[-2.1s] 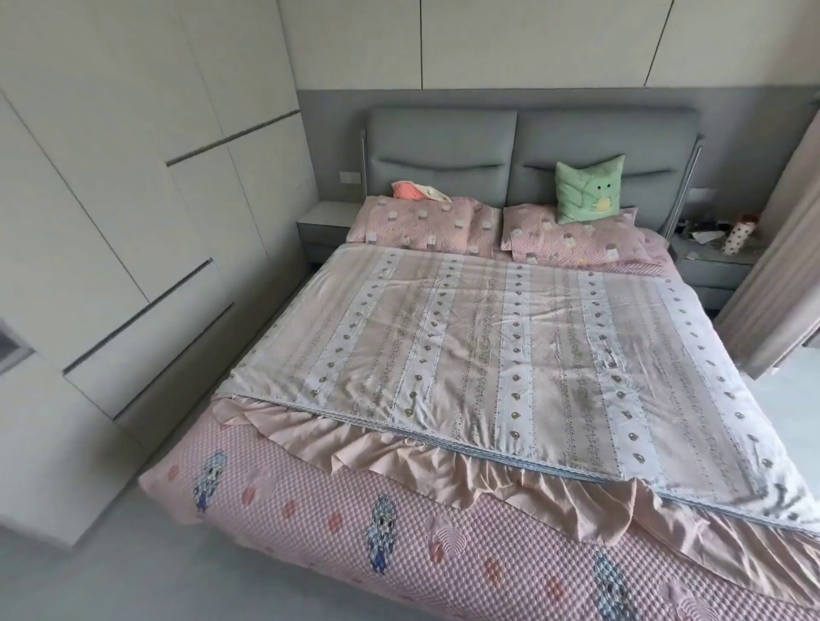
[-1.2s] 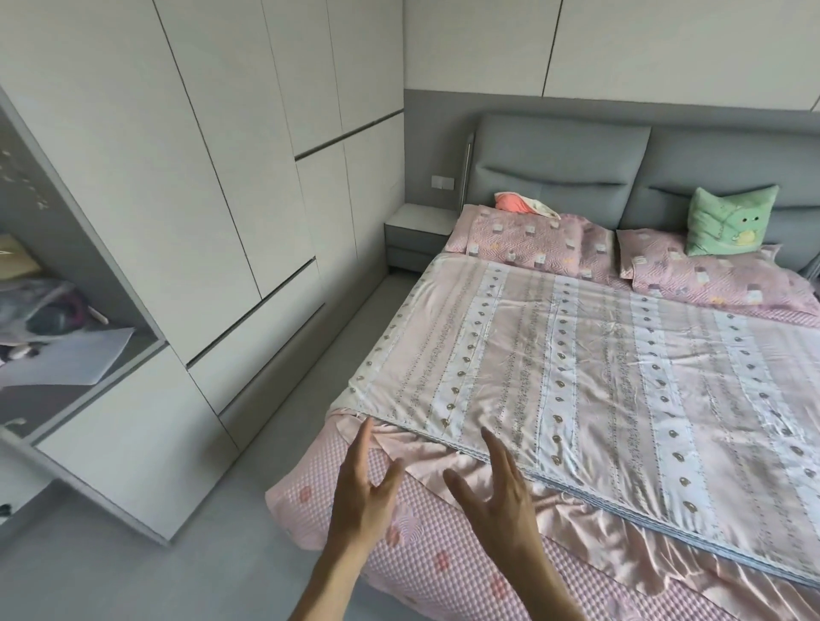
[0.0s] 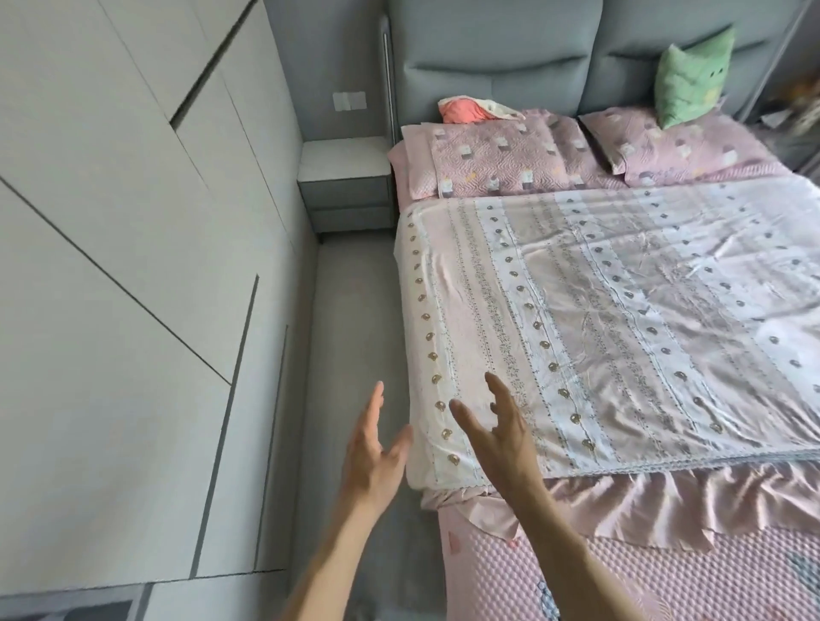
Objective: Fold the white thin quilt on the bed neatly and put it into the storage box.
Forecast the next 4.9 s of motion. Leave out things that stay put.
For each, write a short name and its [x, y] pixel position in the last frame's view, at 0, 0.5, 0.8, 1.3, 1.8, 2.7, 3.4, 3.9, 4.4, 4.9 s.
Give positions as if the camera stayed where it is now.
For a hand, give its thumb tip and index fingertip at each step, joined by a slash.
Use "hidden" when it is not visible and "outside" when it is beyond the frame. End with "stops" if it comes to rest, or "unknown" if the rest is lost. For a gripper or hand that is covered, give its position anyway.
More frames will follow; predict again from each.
white and pink striped thin quilt: [609, 314] [609, 314] [609, 314] [609, 314] [609, 314] [488, 176] [481, 190] stops
left hand: [408, 420]/[374, 378] [365, 332]/[348, 293] [387, 243]/[376, 212] [423, 150]/[414, 137] [434, 186]/[435, 180] [423, 198]/[420, 195] [414, 205]/[413, 199] [419, 199]/[415, 200] [414, 213]/[419, 202] [405, 217]/[401, 216]
right hand: [446, 397]/[480, 368] [395, 305]/[436, 298] [422, 215]/[456, 218] [448, 151]/[474, 155] [443, 180]/[459, 189] [445, 198]/[453, 189] [446, 203]/[445, 196] stops

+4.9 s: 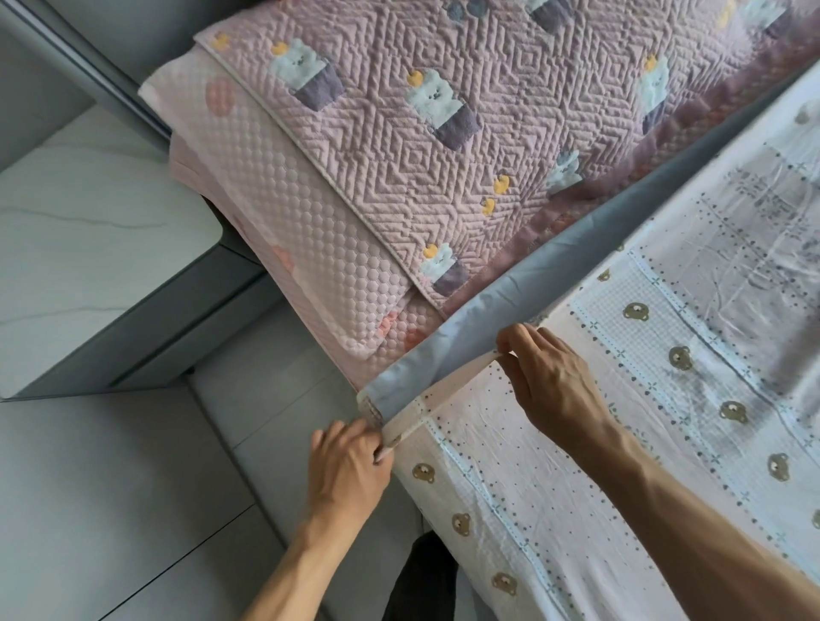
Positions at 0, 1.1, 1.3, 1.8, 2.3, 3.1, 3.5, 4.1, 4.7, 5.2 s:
white and pink striped thin quilt: [679, 365] outside outside outside outside outside outside stops
left hand: [387, 445]/[380, 462] outside outside outside outside outside unknown
right hand: [503, 350]/[508, 353] outside outside outside outside outside unknown

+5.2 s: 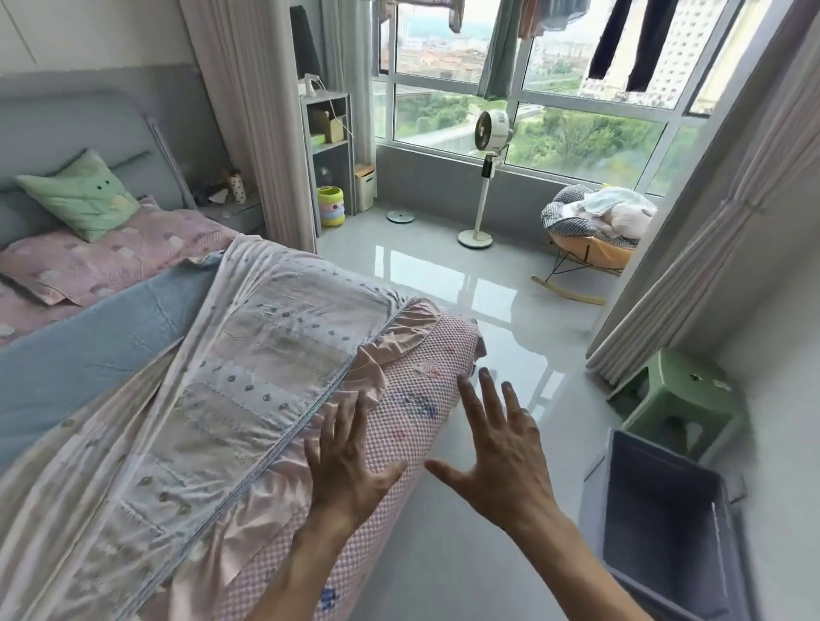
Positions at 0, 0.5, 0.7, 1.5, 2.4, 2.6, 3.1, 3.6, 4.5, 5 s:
white and pink striped thin quilt: [192, 416] [192, 416] [192, 416] [192, 416] [192, 416] [192, 416] [192, 416] [264, 266] [299, 266] [317, 275]
left hand: [412, 459]/[357, 388] [475, 289]/[430, 261] [478, 272]/[438, 245] [448, 197]/[420, 188] [337, 181]/[315, 185] [314, 179]/[294, 188] [272, 228]/[258, 241] [267, 250]/[254, 256] [317, 256]/[304, 258] [370, 268]/[354, 271]
right hand: [427, 461]/[471, 372] [491, 286]/[510, 248] [485, 260]/[493, 234] [456, 190]/[450, 176] [343, 169]/[324, 163] [318, 169]/[299, 166] [266, 222]/[244, 222] [240, 246]/[232, 245] [316, 243]/[315, 241] [368, 250]/[366, 251]

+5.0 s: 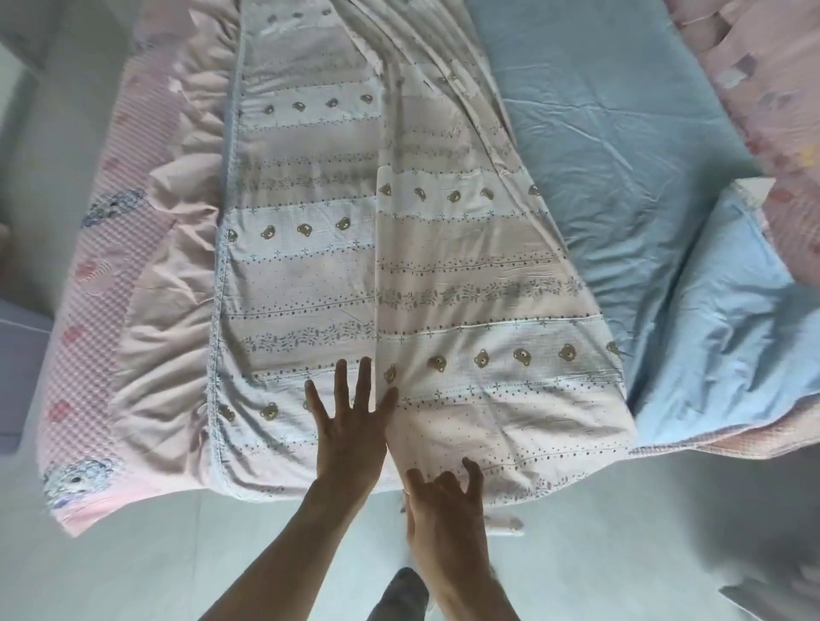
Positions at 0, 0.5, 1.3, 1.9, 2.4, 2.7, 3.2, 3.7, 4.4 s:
white and pink striped thin quilt: [391, 243] [401, 254] [419, 230] [417, 239] [402, 261] [384, 266] [370, 274] [410, 179] [410, 179]
left hand: [361, 448]/[387, 397] [205, 518]/[237, 466] [229, 380]/[227, 387] [203, 385]/[204, 395] [221, 432]/[220, 433] [218, 454]/[221, 453] [275, 455]/[254, 411] [350, 402]/[345, 362] [139, 458]/[151, 396]
right hand: [429, 534]/[420, 509] outside/[238, 591] [236, 277]/[257, 273] [219, 277]/[231, 273] [357, 456]/[363, 423] [483, 431]/[502, 410] [536, 402]/[543, 414] [474, 370]/[485, 337] [235, 483]/[248, 408]

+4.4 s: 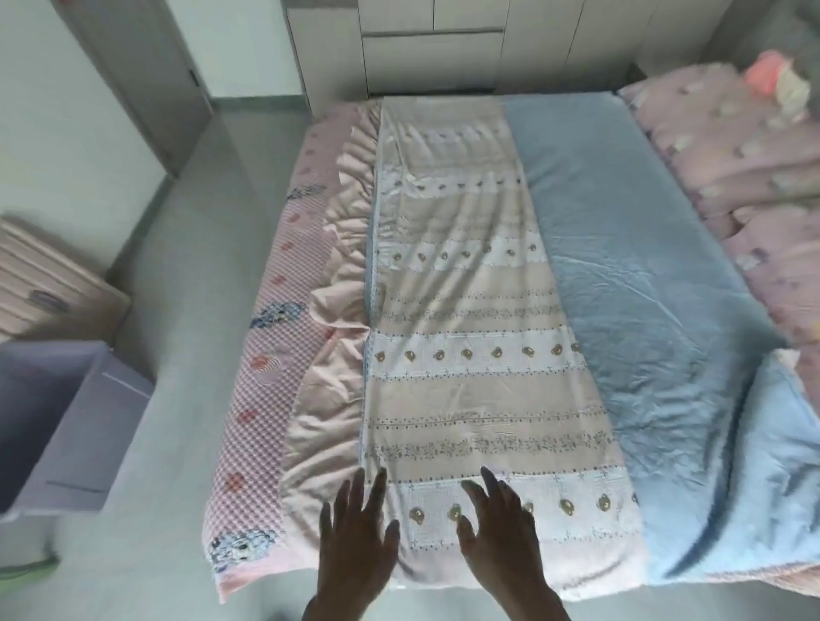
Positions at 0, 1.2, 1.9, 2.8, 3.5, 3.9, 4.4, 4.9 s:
white and pink striped thin quilt: [468, 314] [468, 314] [468, 314] [483, 249] [476, 250] [468, 234] [469, 228] [467, 211]
left hand: [398, 533]/[386, 485] [166, 197]/[181, 157] [256, 121]/[282, 100] [390, 148]/[400, 146] [382, 141]/[390, 136] [387, 120]/[394, 114] [381, 97]/[387, 99] [381, 87]/[386, 84]
right hand: [455, 561]/[462, 503] [201, 171]/[258, 169] [278, 104]/[316, 117] [400, 177]/[409, 174] [380, 181]/[388, 175] [383, 150]/[384, 143] [380, 140]/[386, 139] [374, 135]/[387, 127]

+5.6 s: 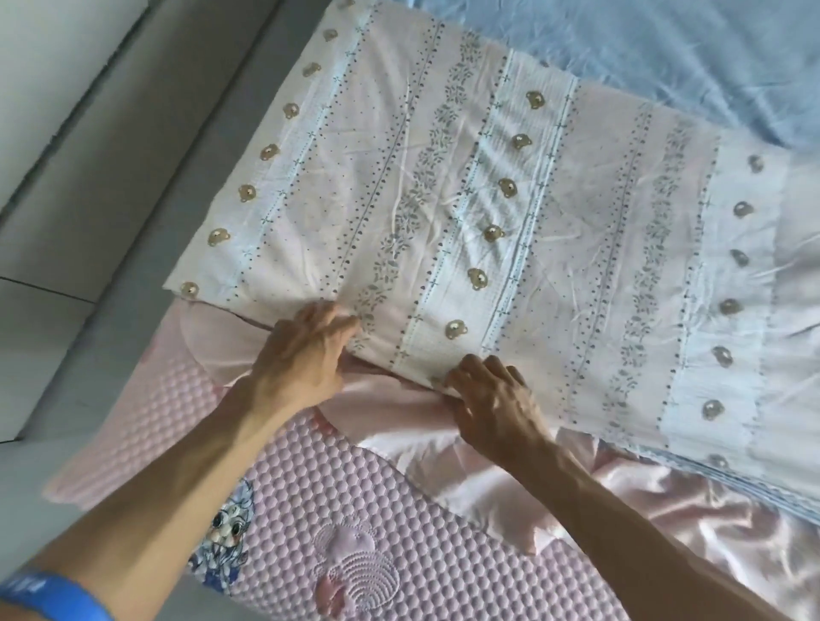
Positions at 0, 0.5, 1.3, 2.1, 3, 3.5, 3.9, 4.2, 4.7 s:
white and pink striped thin quilt: [551, 243] [696, 301] outside outside outside outside stops
left hand: [337, 360]/[356, 314] [637, 454]/[616, 435] outside outside outside outside unknown
right hand: [460, 395]/[452, 384] [766, 498]/[745, 467] outside outside outside outside unknown

